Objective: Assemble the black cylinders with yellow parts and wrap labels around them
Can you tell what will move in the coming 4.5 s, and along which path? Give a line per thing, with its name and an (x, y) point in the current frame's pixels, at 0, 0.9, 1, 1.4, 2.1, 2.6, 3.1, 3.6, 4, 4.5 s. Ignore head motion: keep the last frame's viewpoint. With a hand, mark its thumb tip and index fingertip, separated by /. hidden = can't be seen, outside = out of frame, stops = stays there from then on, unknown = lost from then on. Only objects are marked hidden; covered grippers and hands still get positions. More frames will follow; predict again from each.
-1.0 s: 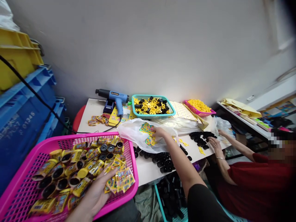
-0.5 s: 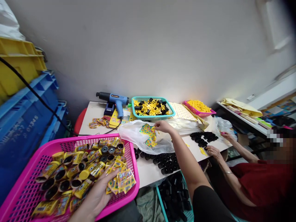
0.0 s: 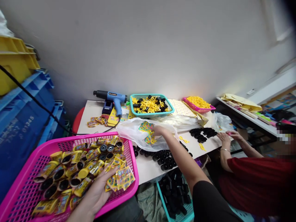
bunch of yellow printed labels: (120, 176) (121, 176) (121, 177) (120, 176) (142, 157) (159, 124) (149, 118) (138, 111) stops
left hand: (120, 170)/(117, 161) (120, 170)/(117, 161) (120, 170)/(117, 161) (118, 168)/(119, 160) (138, 160)/(138, 148) (104, 169)/(106, 165) (96, 195)/(99, 187) (68, 191)/(77, 184) (77, 207)/(86, 199) (77, 204)/(86, 190)
right hand: (151, 129)/(152, 127) (156, 138)/(154, 136) (157, 131)/(155, 129) (131, 156)/(129, 148) (141, 160)/(140, 153) (159, 124)/(157, 123) unknown

